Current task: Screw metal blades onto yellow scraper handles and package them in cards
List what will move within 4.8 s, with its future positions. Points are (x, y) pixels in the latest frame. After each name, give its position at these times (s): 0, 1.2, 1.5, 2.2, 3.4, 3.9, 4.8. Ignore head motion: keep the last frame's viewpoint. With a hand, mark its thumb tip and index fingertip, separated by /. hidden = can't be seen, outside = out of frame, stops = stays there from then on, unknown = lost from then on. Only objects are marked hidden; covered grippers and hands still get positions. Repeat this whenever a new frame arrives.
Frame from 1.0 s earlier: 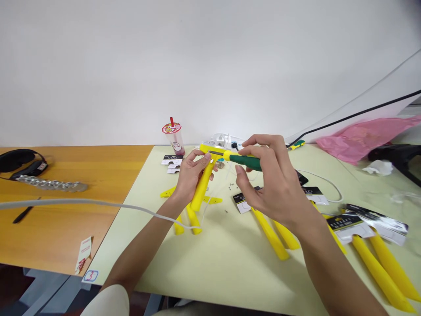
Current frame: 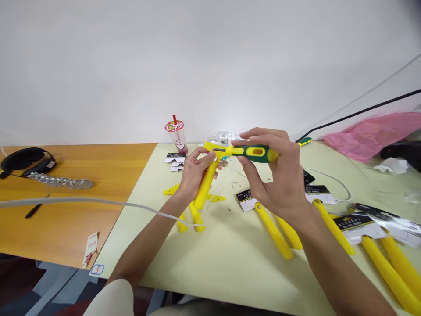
right hand: (243, 162)/(246, 141) (244, 160)/(252, 132) (242, 159)/(252, 134) (235, 164)/(245, 145) (239, 167)/(260, 134) (237, 161)/(253, 139) (234, 167)/(251, 140)

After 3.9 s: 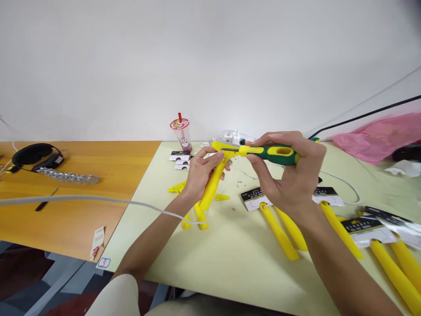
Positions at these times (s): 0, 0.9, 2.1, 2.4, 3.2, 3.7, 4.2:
right hand: (247, 160)/(266, 137) (243, 165)/(265, 139) (244, 168)/(267, 138) (247, 167)/(262, 142) (246, 163)/(259, 141) (246, 161)/(265, 139) (245, 165)/(258, 144)

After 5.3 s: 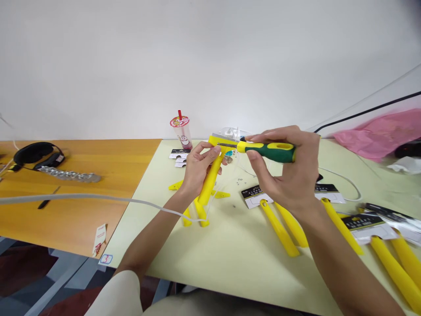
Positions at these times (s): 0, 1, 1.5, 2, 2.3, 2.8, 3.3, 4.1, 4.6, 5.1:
yellow scraper with metal blade: (212, 173) (213, 174) (210, 169) (200, 140) (203, 137) (198, 138) (203, 151) (209, 170) (203, 180) (174, 182)
green and yellow screwdriver: (258, 149) (258, 152) (261, 147) (242, 149) (236, 156) (241, 152) (231, 162) (241, 192) (238, 204) (258, 219)
left hand: (223, 146)/(213, 149) (225, 147)/(214, 150) (223, 146)/(211, 150) (204, 145)/(204, 141) (201, 150)/(207, 141) (202, 141)/(197, 139) unknown
right hand: (248, 157)/(263, 137) (244, 157)/(263, 148) (252, 143)/(278, 147) (245, 141)/(251, 150) (240, 143)/(243, 150) (238, 155)/(242, 148) (226, 165)/(225, 166) (236, 197)/(244, 207) (234, 210)/(238, 219) (242, 217)/(253, 224)

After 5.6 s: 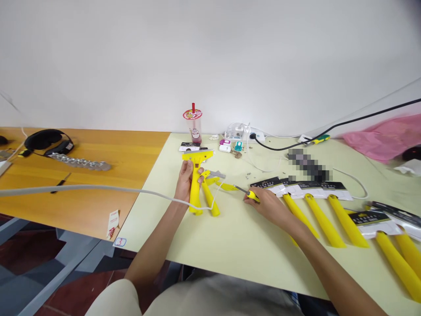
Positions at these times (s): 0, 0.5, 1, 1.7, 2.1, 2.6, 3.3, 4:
yellow scraper with metal blade: (195, 179) (198, 181) (214, 188) (236, 169) (235, 171) (234, 167) (205, 131) (205, 135)
green and yellow screwdriver: (253, 197) (248, 196) (281, 176) (323, 151) (315, 154) (310, 147) (254, 184) (242, 195)
left hand: (192, 160)/(190, 163) (197, 163)/(194, 166) (222, 171)/(220, 170) (250, 151)/(256, 150) (249, 156)/(253, 152) (248, 149)/(250, 146) (202, 115)/(194, 114) (201, 115)/(194, 115)
right hand: (247, 199)/(248, 201) (244, 199)/(245, 202) (255, 180)/(275, 186) (286, 180)/(313, 165) (281, 180)/(306, 168) (276, 167)/(301, 160) (254, 192)/(252, 192) (248, 207)/(246, 203)

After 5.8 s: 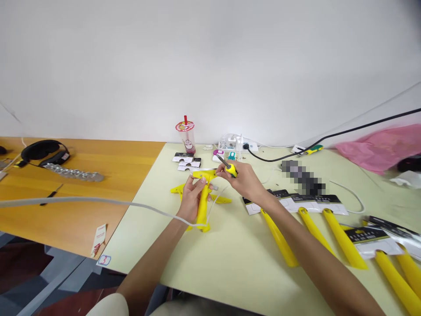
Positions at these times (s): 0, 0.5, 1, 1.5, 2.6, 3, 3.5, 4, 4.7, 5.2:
green and yellow screwdriver: (232, 169) (230, 171) (229, 172) (229, 172) (228, 171) (254, 154) (236, 172) (233, 175) (231, 176) (228, 179)
left hand: (208, 178)/(201, 177) (209, 179)/(202, 179) (209, 179)/(203, 180) (209, 180)/(202, 180) (209, 180)/(204, 183) (202, 176)/(198, 181) (206, 181)/(200, 185) stops
right hand: (218, 172)/(220, 175) (218, 174)/(219, 177) (220, 175)/(220, 176) (217, 174)/(221, 175) (217, 173)/(226, 175) (252, 159)/(249, 159) (237, 175)/(234, 172) (234, 176)/(231, 175) (226, 177)/(230, 175) (229, 183)/(222, 179)

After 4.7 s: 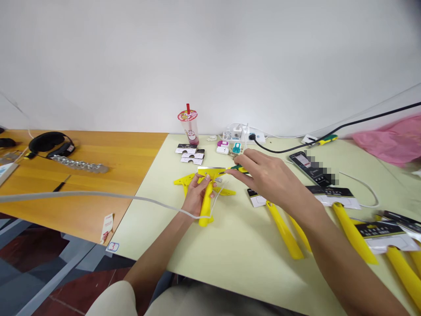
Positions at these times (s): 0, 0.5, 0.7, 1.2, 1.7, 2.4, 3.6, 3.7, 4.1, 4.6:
right hand: (231, 170)/(235, 167) (234, 175)/(227, 172) (232, 173)/(229, 169) (229, 175)/(226, 171) (227, 177)/(224, 171) (230, 176)/(222, 167) (230, 176)/(225, 163) (232, 176)/(222, 165) stops

